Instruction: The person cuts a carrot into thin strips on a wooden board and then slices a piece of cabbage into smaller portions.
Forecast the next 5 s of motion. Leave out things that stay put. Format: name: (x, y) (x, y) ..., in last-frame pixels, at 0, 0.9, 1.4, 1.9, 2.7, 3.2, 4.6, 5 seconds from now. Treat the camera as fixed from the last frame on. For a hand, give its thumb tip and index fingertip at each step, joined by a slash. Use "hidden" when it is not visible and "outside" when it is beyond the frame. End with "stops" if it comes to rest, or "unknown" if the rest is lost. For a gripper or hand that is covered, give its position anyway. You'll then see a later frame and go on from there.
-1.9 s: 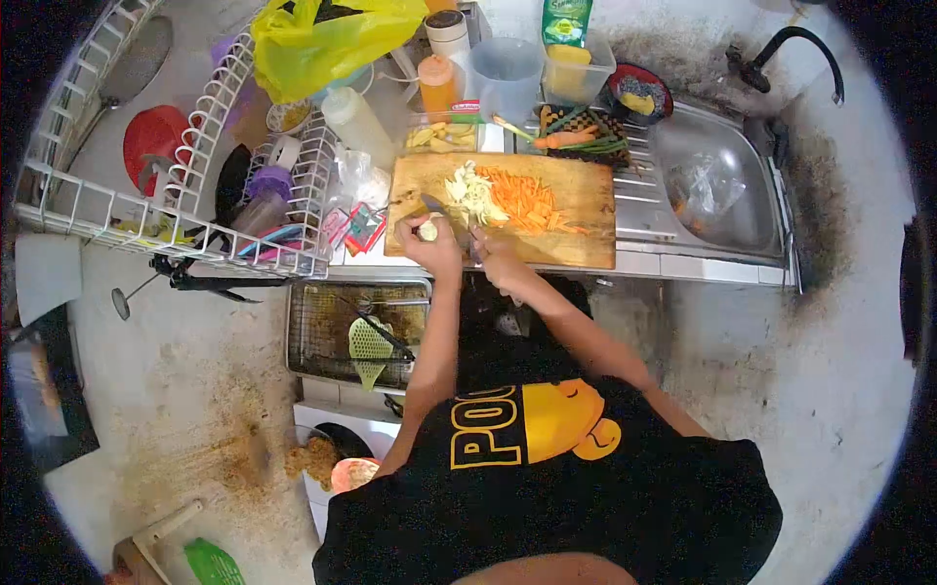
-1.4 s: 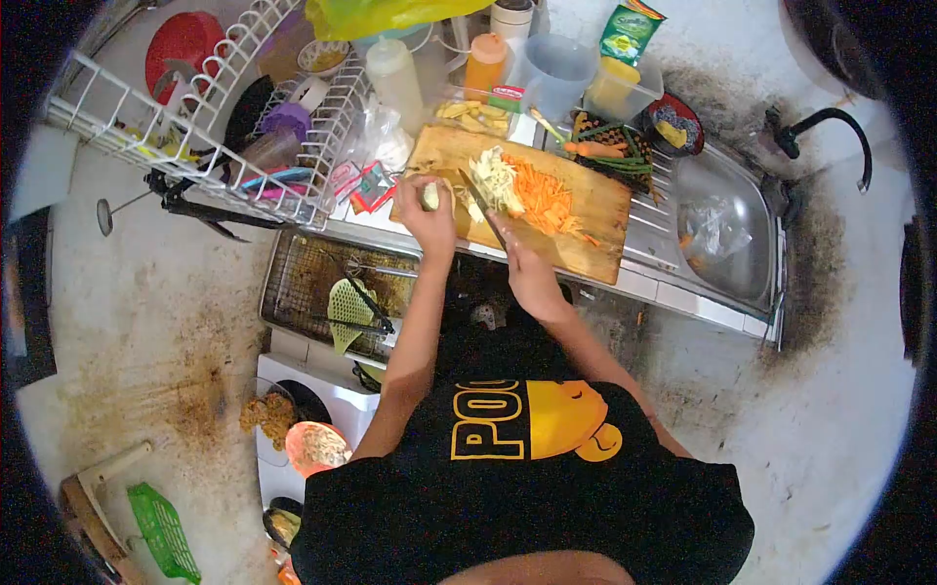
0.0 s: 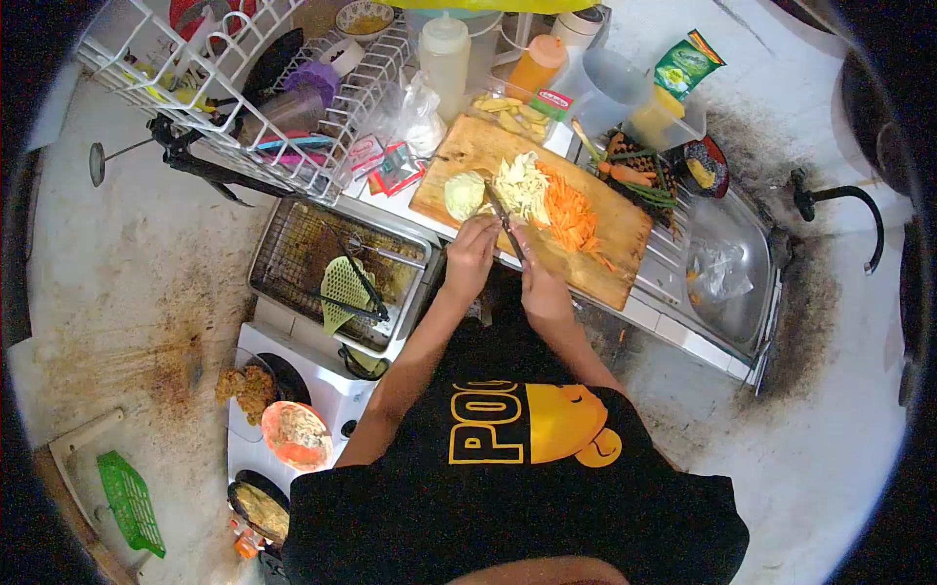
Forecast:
kitchen knife: (504, 221) (524, 225) (534, 223) (516, 235) (510, 221) (514, 209) (515, 217) (521, 205)
chunk of cabbage: (464, 195) (464, 195) (464, 185) (488, 210) (498, 204) (503, 197) (504, 213) (508, 211)
left hand: (494, 234)/(498, 223) (485, 225)/(484, 213) (477, 191)/(451, 161) (491, 196)/(462, 180) (480, 199)/(480, 199) (490, 188)/(488, 189) (496, 194)/(496, 198) (498, 195)/(495, 198)
right hand: (527, 262)/(519, 224) (547, 261)/(538, 224) (549, 262)/(545, 226) (530, 267)/(524, 233) (539, 264)/(524, 235) (535, 240)/(524, 211) (526, 242)/(519, 219) (531, 238)/(523, 219)

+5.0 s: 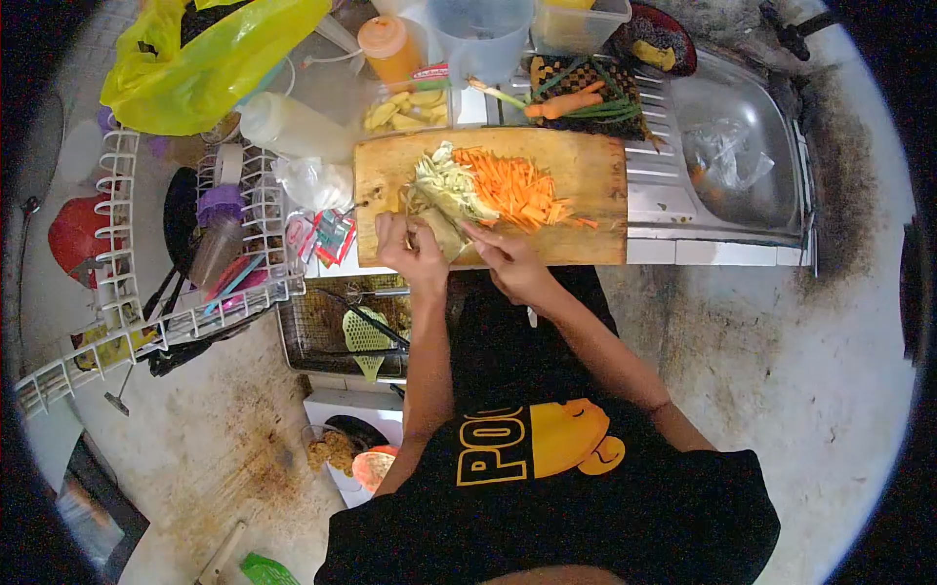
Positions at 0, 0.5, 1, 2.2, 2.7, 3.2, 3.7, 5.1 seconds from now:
kitchen knife: (451, 218) (449, 230) (442, 228) (445, 237) (443, 224) (446, 229) (452, 231) (455, 237)
left hand: (420, 225)/(420, 228) (421, 226)/(419, 231) (416, 226)/(416, 228) (405, 234)/(404, 231) (409, 221)/(408, 221) (411, 218)/(407, 197) (401, 217)/(399, 219) (421, 239)/(397, 226)
right hand: (476, 250)/(462, 229) (465, 248)/(453, 222) (458, 244)/(443, 224) (467, 260)/(449, 236) (461, 245)/(449, 225) (468, 255)/(452, 228) (476, 245)/(458, 221) (473, 258)/(457, 235)

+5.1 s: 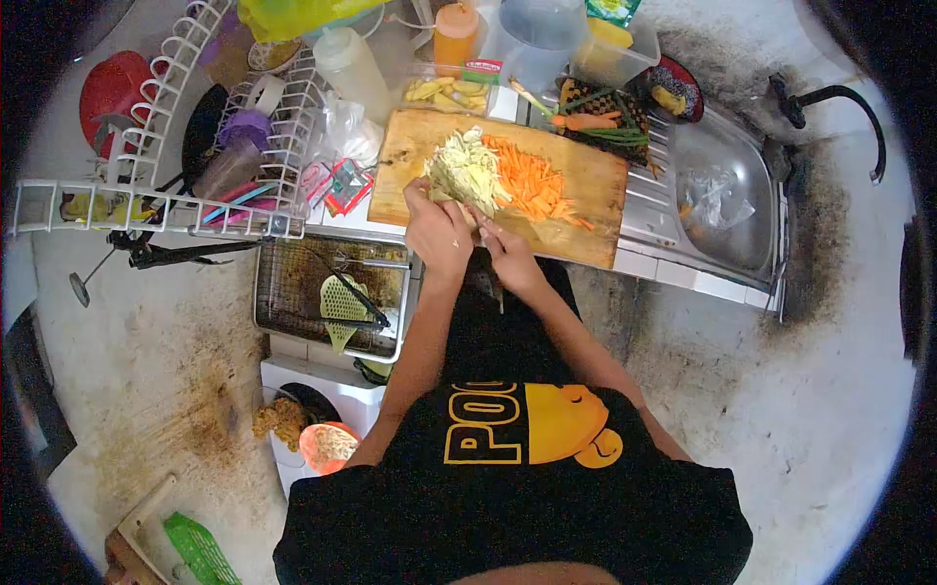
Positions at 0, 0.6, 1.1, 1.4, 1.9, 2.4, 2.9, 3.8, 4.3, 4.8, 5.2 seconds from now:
kitchen knife: (468, 209) (468, 199) (461, 199) (454, 195) (457, 201) (489, 205) (480, 209) (445, 202) (426, 198) stops
chunk of cabbage: (452, 208) (453, 208) (452, 207) (448, 205) (444, 205) (434, 213) (427, 218) (435, 215) (431, 215) (433, 213) (430, 206)
left hand: (443, 199)/(423, 183) (438, 201)/(418, 186) (438, 202)/(421, 184) (436, 203)/(423, 183) (413, 195)/(406, 178) (404, 200)/(405, 187) (399, 198)/(399, 193) (404, 201)/(407, 206) stops
right hand: (482, 232)/(471, 209) (483, 223)/(471, 201) (482, 234)/(468, 214) (472, 214)/(454, 190) (481, 223)/(465, 200) (515, 224)/(500, 202) (506, 229)/(492, 210) (464, 217)/(451, 201) (446, 223)/(435, 207) (452, 224)/(439, 207) (452, 221)/(446, 204)

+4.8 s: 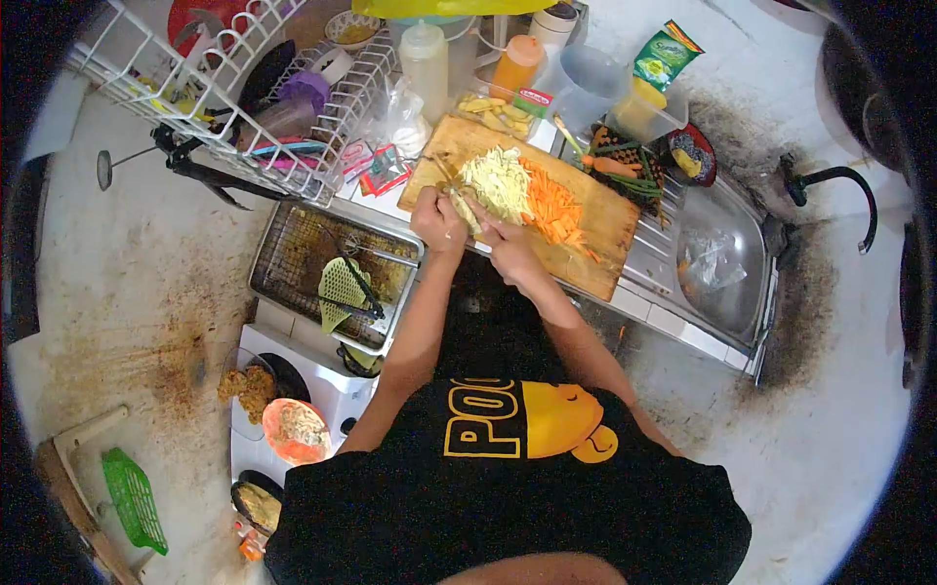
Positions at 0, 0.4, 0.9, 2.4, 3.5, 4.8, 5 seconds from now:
kitchen knife: (464, 197) (465, 197) (482, 204) (496, 199) (477, 200) (480, 211) (500, 194)
chunk of cabbage: (464, 212) (462, 205) (460, 207) (440, 199) (458, 205) (449, 202) (446, 201)
left hand: (437, 195)/(440, 201) (441, 193)/(443, 197) (437, 190)/(439, 195) (443, 204)/(425, 184) (473, 210)/(442, 187) (460, 210)/(435, 184) (455, 212)/(434, 182)
right hand: (480, 225)/(470, 208) (478, 225)/(474, 209) (494, 219)/(486, 203) (526, 220)/(508, 205) (502, 219)/(483, 198) (508, 235)/(490, 210) (520, 215)/(504, 191)

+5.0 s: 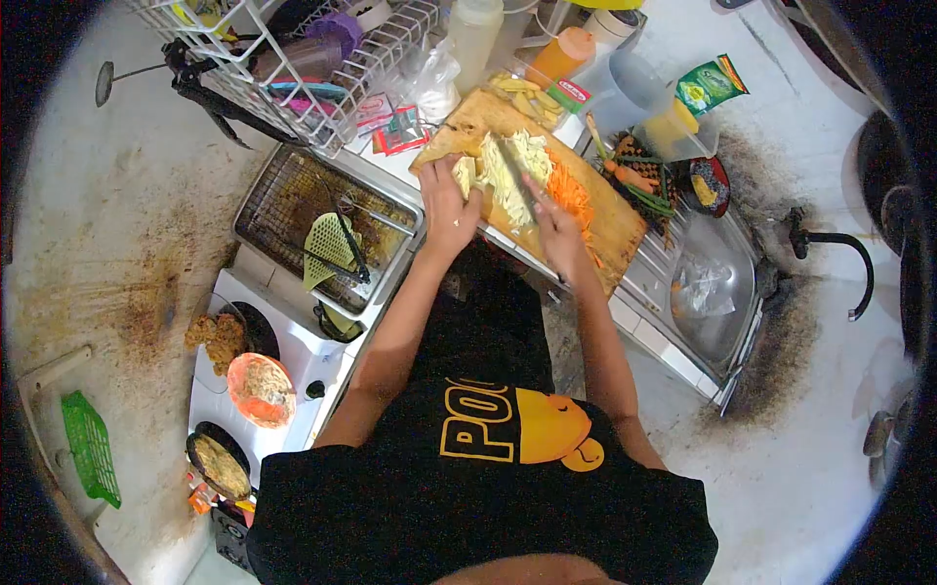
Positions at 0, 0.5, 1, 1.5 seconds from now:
kitchen knife: (521, 180) (507, 206) (510, 214) (520, 185)
pile of shredded cabbage: (514, 173) (519, 166) (519, 166) (523, 150)
left hand: (471, 188)/(456, 154) (466, 189)/(449, 156) (438, 182)/(427, 154) (442, 183)/(431, 155)
right hand: (538, 206)/(526, 178) (527, 240)/(513, 214) (547, 254)/(537, 238) (551, 207)/(532, 186)

